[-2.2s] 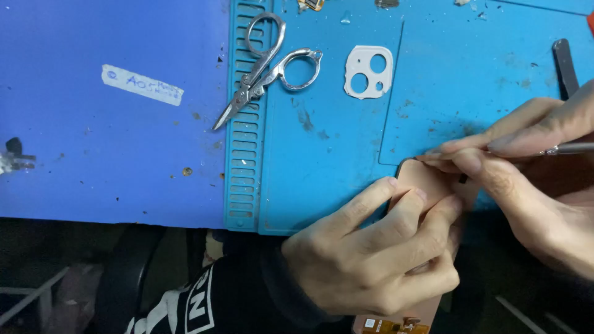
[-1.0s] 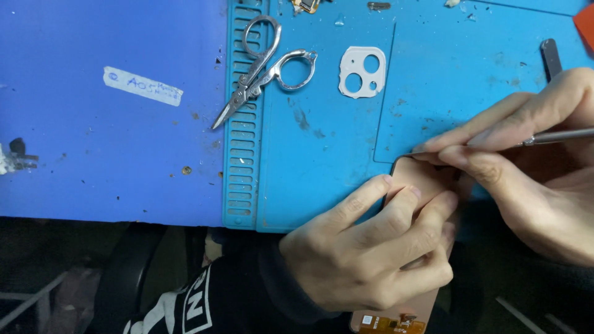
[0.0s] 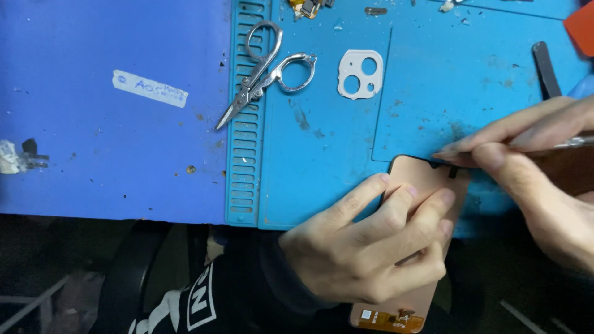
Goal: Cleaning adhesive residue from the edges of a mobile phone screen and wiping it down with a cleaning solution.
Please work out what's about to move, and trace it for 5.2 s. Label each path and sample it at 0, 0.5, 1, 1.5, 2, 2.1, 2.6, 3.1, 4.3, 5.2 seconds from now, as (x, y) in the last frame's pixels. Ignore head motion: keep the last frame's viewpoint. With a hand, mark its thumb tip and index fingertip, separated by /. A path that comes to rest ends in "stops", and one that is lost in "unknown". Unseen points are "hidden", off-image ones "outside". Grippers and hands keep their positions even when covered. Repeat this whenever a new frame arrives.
copper-backed phone screen: (410, 247) (489, 306) (507, 198) (476, 217) (472, 207) (468, 204) (452, 194) (439, 191) (430, 194) (435, 195)
metal scraper tool: (562, 145) (554, 155) outside outside outside outside outside outside (587, 220) outside
left hand: (427, 237)/(427, 227) (466, 266)/(555, 323) (476, 253)/outside (576, 315)/outside (490, 251)/(546, 215) (493, 257)/(547, 212) (492, 253)/(533, 217) (484, 239)/(531, 208) (496, 233)/(526, 205) (514, 234)/(525, 208)
right hand: (494, 137)/(510, 139) (534, 193)/(494, 181) outside (551, 201)/(546, 204) outside outside outside outside/(583, 175) (519, 203)/(504, 188) (530, 194)/(511, 185)

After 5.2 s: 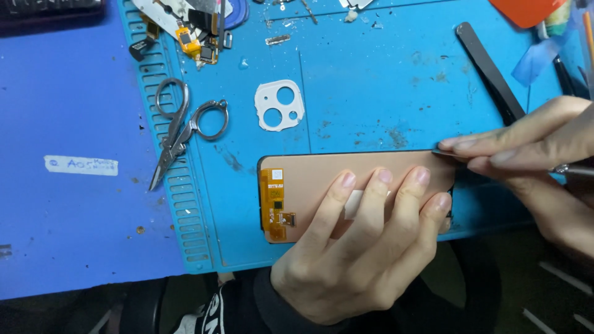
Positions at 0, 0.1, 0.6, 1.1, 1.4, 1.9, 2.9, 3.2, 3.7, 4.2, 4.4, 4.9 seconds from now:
copper-backed phone screen: (356, 195) (360, 195) (353, 209) (354, 198) (354, 198) (357, 207) (356, 216) (343, 210) (343, 204) stops
metal scraper tool: (566, 169) (581, 164) outside outside (580, 130) outside outside (566, 172) (548, 168) (548, 164) (541, 161) (523, 162)
left hand: (432, 218)/(432, 192) (437, 216)/(435, 191) (431, 230)/(430, 209) (432, 217)/(438, 206) (431, 221)/(433, 207) (443, 233)/(440, 217) (438, 248)/(438, 216) (423, 237)/(422, 202) (408, 232)/(418, 199) (406, 231)/(413, 199) (407, 228)/(411, 198) (408, 224)/(410, 194)
right hand: (478, 161)/(460, 156) (505, 164)/(478, 152) (475, 167)/(479, 160) (461, 162)/(474, 157) (456, 160)/(470, 150) (461, 166)/(477, 159) (456, 179)/(479, 168) (454, 169)/(476, 164) (448, 155)/(478, 145) (467, 153)/(483, 147) (448, 153)/(479, 142) (430, 155)/(462, 140)

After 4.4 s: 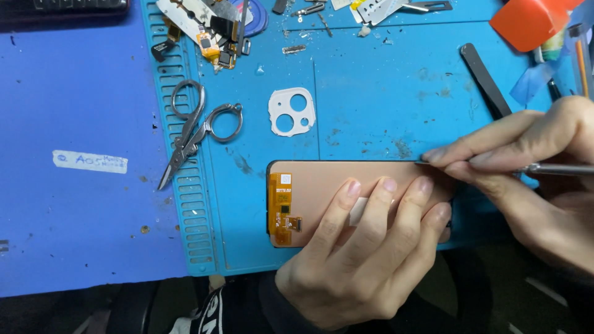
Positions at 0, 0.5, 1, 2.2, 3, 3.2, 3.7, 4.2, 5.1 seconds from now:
copper-backed phone screen: (359, 204) (360, 201) (363, 203) (389, 195) (412, 182) (404, 192) (381, 202) (384, 198) (386, 194)
metal scraper tool: (557, 169) (542, 168) (545, 162) outside outside outside outside outside outside
left hand: (426, 230)/(431, 200) (427, 226)/(430, 196) (426, 231)/(410, 219) (403, 214)/(432, 203) (405, 266)/(418, 205) (423, 270)/(432, 206) (421, 231)/(431, 196) (423, 219)/(433, 191) (424, 224)/(433, 191)
right hand: (463, 159)/(495, 149) (447, 161)/(481, 146) (462, 154)/(473, 159) (467, 154)/(481, 146) (513, 158)/(527, 148) (507, 161)/(515, 148) (495, 158)/(504, 163) (516, 160)/(506, 157) (528, 161)/(509, 163)

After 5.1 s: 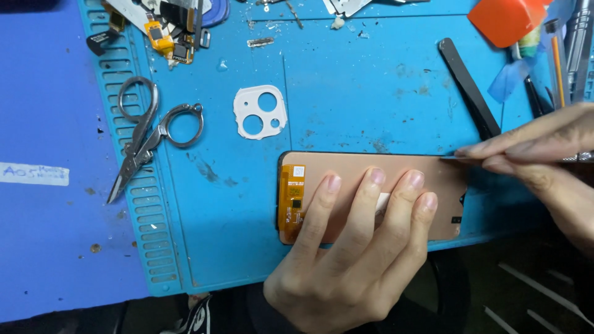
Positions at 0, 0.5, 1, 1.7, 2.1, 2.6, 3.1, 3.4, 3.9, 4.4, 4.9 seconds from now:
metal scraper tool: (577, 157) (577, 158) (549, 157) (558, 146) (528, 143) (512, 130) (497, 131) (479, 131) (484, 127) (487, 125) (473, 132)
left hand: (411, 228)/(419, 193) (409, 227)/(420, 190) (410, 236)/(418, 191) (414, 234)/(421, 194) (413, 232)/(418, 193) (409, 232)/(404, 198) (403, 232)/(396, 200) (403, 232)/(399, 197) (399, 229)/(395, 195) (399, 227)/(395, 199) (405, 233)/(391, 210)
right hand: (505, 155)/(487, 157) (506, 150)/(490, 151) (452, 153)/(481, 137) (488, 152)/(477, 151) (434, 144)/(458, 135) (441, 132)/(451, 121) (416, 132)/(410, 142) (410, 127)/(421, 119) (418, 130)/(424, 122) (420, 128)/(428, 121) (404, 127)/(413, 124)

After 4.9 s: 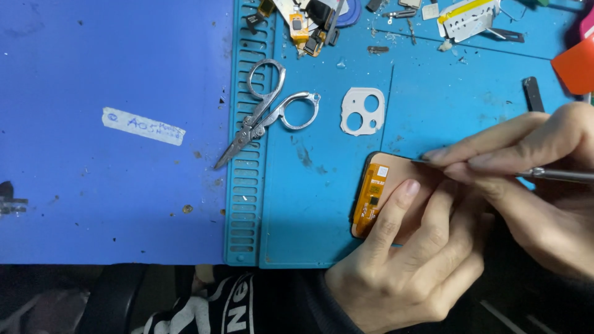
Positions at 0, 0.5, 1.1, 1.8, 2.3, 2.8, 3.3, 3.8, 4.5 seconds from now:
copper-backed phone screen: (434, 210) (429, 209) (431, 210) (426, 210) (429, 211) (429, 210) (467, 228) (525, 284) (539, 272)
metal scraper tool: (551, 174) (533, 174) (535, 168) (511, 166) (516, 163) (563, 169) outside outside outside
left hand: (458, 255)/(444, 230) (456, 256)/(438, 236) (455, 255)/(441, 231) (452, 255)/(435, 238) (458, 257)/(433, 238) (460, 253)/(464, 215) (494, 303)/(526, 258) (472, 310)/(484, 215) (490, 312)/(498, 204)
right hand: (475, 155)/(490, 155) (458, 157)/(476, 148) (463, 153)/(478, 146) (434, 156)/(450, 148) (444, 155)/(460, 144) (493, 166)/(485, 171) (559, 180)/(560, 192) (586, 246)/outside outside

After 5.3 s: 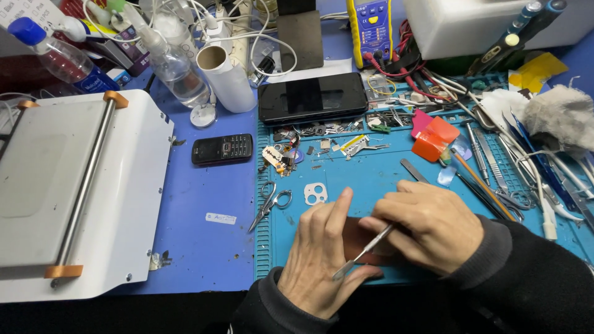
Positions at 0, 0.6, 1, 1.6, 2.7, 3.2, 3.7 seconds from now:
copper-backed phone screen: (369, 245) (393, 277) (422, 247) (405, 257) outside outside (375, 317)
metal scraper tool: (373, 244) (405, 217) (452, 184) (432, 199) hidden hidden (464, 262)
left hand: (377, 276)/(345, 194) (391, 291)/(374, 229) (361, 321)/(374, 311) (317, 324)/(304, 284) outside outside (377, 320)/(395, 305)
right hand: (374, 232)/(380, 223) (394, 244)/(405, 248) (438, 204)/(431, 208) (420, 219)/(407, 219) (482, 234)/(467, 253) unknown

